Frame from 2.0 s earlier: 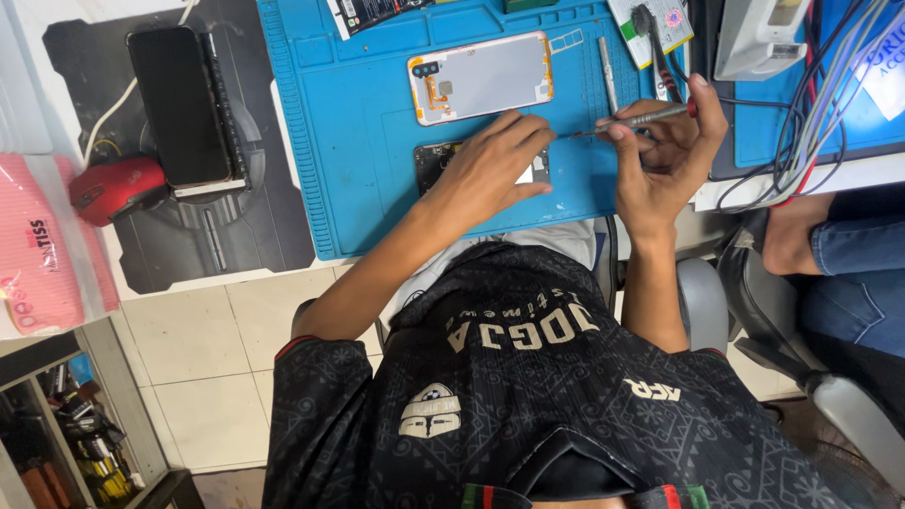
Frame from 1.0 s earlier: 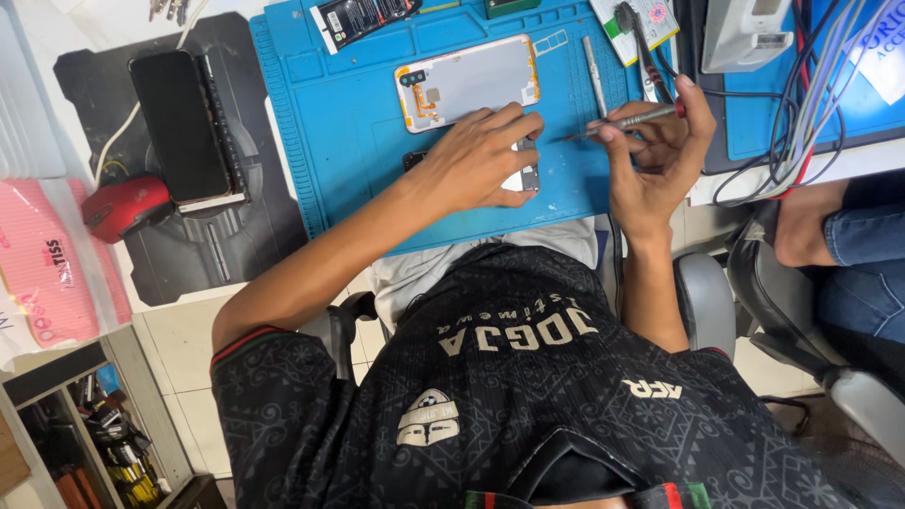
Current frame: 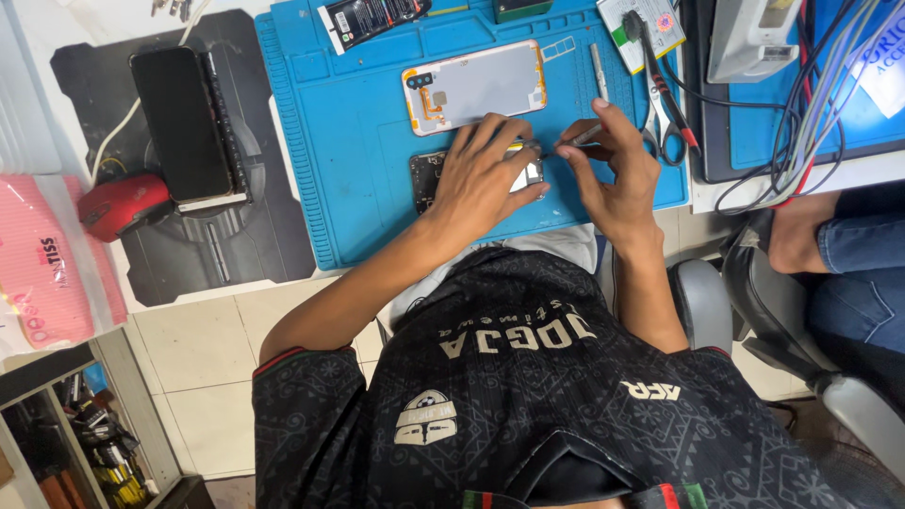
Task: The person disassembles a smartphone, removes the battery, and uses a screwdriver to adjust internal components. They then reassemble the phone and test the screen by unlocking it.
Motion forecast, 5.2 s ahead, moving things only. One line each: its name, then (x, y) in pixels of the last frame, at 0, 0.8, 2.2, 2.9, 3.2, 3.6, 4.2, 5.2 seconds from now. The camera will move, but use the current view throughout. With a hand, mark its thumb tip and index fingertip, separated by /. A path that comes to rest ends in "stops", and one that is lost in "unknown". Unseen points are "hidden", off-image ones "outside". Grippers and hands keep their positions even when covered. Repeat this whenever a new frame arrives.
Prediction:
silver precision screwdriver with red cap: (580, 137) (554, 140) (546, 141) (582, 138) (580, 139) (584, 137) (590, 129) (603, 130)
left hand: (542, 191)/(532, 155) (543, 187)/(531, 157) (538, 187)/(534, 147) (466, 73)/(459, 72) (457, 57)/(449, 48) (465, 91)/(459, 86) (516, 145)/(494, 127) (518, 147)/(497, 136)
right hand: (563, 146)/(599, 98) (561, 153)/(557, 107) (562, 137)/(551, 110) (591, 129)/(598, 98) (586, 128)/(596, 100) (596, 126)/(613, 94) (615, 126)/(654, 90) (625, 127)/(667, 99)

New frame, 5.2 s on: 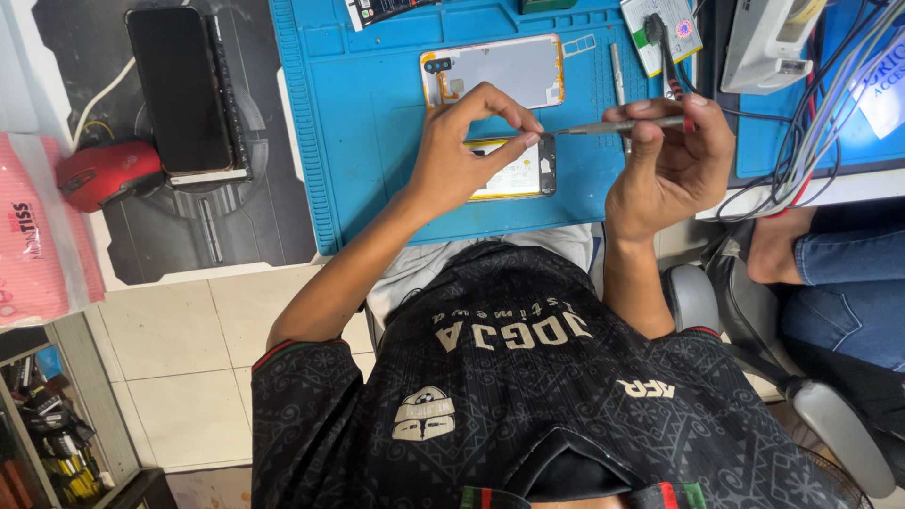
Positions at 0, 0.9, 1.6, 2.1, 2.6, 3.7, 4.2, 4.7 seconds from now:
silver precision screwdriver with red cap: (622, 126) (571, 112) (565, 119) (565, 119) (559, 112) (595, 101) (610, 110) (617, 111)
left hand: (533, 139)/(514, 126) (525, 155)/(522, 143) (473, 66)/(477, 63) (472, 56)/(476, 47) (493, 76)/(487, 70) (533, 114)/(526, 76) (534, 113)/(530, 91) (534, 114)/(535, 85)
right hand: (645, 125)/(690, 99) (564, 101)/(590, 62) (561, 112)/(570, 81) (552, 111)/(563, 79) (549, 108)/(559, 67) (603, 89)/(632, 45) (632, 109)/(678, 68) (643, 109)/(688, 73)

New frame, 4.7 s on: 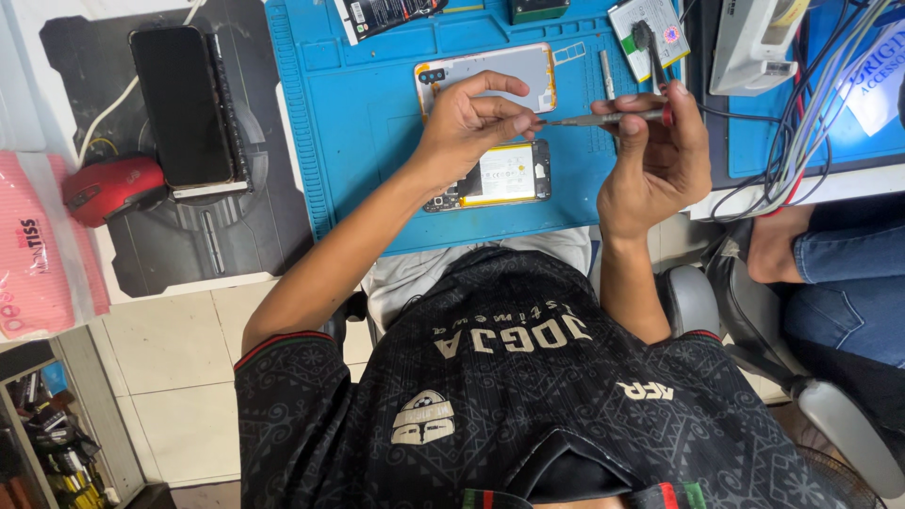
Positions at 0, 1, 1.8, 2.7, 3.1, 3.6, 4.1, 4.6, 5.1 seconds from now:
silver precision screwdriver with red cap: (605, 119) (597, 117) (607, 113) (615, 112) (614, 113) (609, 116) (600, 117) (592, 121) (581, 117)
left hand: (526, 122)/(527, 94) (525, 120)/(523, 88) (530, 132)/(539, 103) (518, 120)/(510, 123) (528, 137)/(500, 135) (526, 126)/(509, 99) (530, 135)/(515, 109) (533, 141)/(527, 114) (533, 139)/(523, 110)
right hand: (631, 117)/(673, 81) (596, 114)/(652, 75) (602, 114)/(671, 69) (612, 111)/(697, 75) (613, 110)/(699, 73) (605, 115)/(688, 78) (594, 114)/(665, 67) (582, 117)/(641, 72) (572, 114)/(618, 71)

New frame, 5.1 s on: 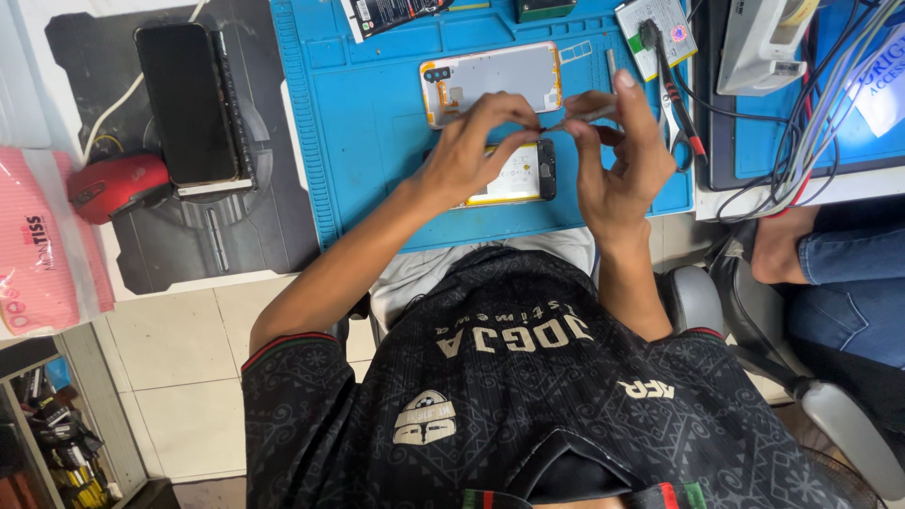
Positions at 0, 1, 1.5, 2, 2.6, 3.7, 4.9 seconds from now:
silver precision screwdriver with red cap: (584, 117) (578, 119) (574, 120) (582, 125) (568, 133) (560, 135) (552, 58)
left hand: (535, 139)/(525, 110) (507, 89)/(499, 70) (505, 85)/(500, 66) (269, 23)/outside (217, 99)/(96, 50) (509, 207)/(501, 148) (500, 188)/(491, 147)
right hand: (575, 114)/(621, 71) (578, 114)/(600, 66) (572, 115)/(590, 67) (585, 108)/(603, 73) (560, 123)/(577, 98) (559, 128)/(562, 99) (578, 39)/(589, 32)

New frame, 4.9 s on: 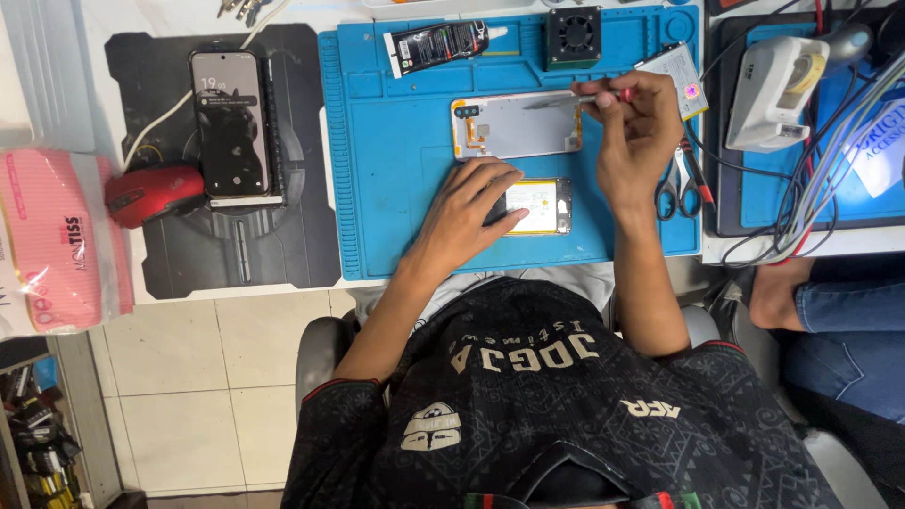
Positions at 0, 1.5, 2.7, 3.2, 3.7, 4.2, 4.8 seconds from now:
silver precision screwdriver with red cap: (580, 100) (564, 157) (559, 171) (566, 175) (593, 183) (606, 194) (616, 178)
left hand: (521, 214)/(516, 176) (498, 181)/(494, 173) (504, 188)/(499, 181) (508, 187)/(505, 180) (527, 186)/(525, 183) (542, 193)/(539, 188) (558, 199)/(552, 174)
right hand: (604, 86)/(615, 80) (587, 147)/(598, 133) (576, 162)/(586, 145) (584, 165)/(599, 149) (622, 178)/(645, 160) (628, 189)/(658, 173) (613, 174)/(655, 149)

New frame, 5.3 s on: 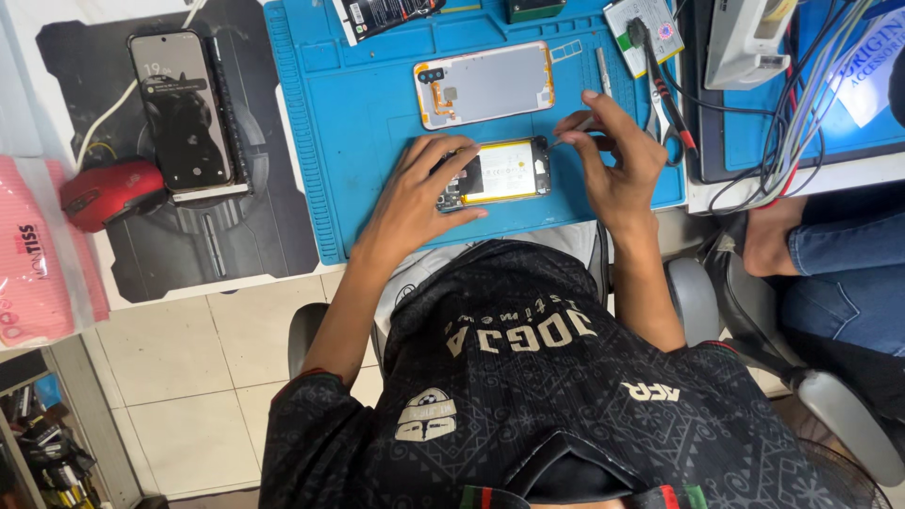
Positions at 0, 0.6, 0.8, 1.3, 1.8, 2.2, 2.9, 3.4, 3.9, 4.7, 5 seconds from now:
silver precision screwdriver with red cap: (574, 130) (574, 128) (570, 129) (567, 125) (556, 134) (561, 129) (558, 127) (554, 132) (569, 135) (588, 121) (585, 121)
left hand: (482, 218)/(477, 151) (483, 212)/(479, 148) (483, 212)/(478, 148) (483, 213)/(478, 151) (483, 213)/(478, 153) (484, 213)/(479, 152) (482, 216)/(479, 154) (466, 128)/(459, 106) (466, 70)/(461, 68) (520, 137)/(517, 131) (516, 137)/(515, 131)
right hand: (568, 129)/(588, 89) (566, 128)/(585, 87) (565, 126)/(579, 91) (564, 111)/(574, 86) (554, 126)/(553, 101) (545, 119)/(562, 88) (553, 117)/(559, 89) (555, 125)/(554, 93) (573, 129)/(568, 97) (604, 118)/(639, 79) (602, 116)/(634, 82)

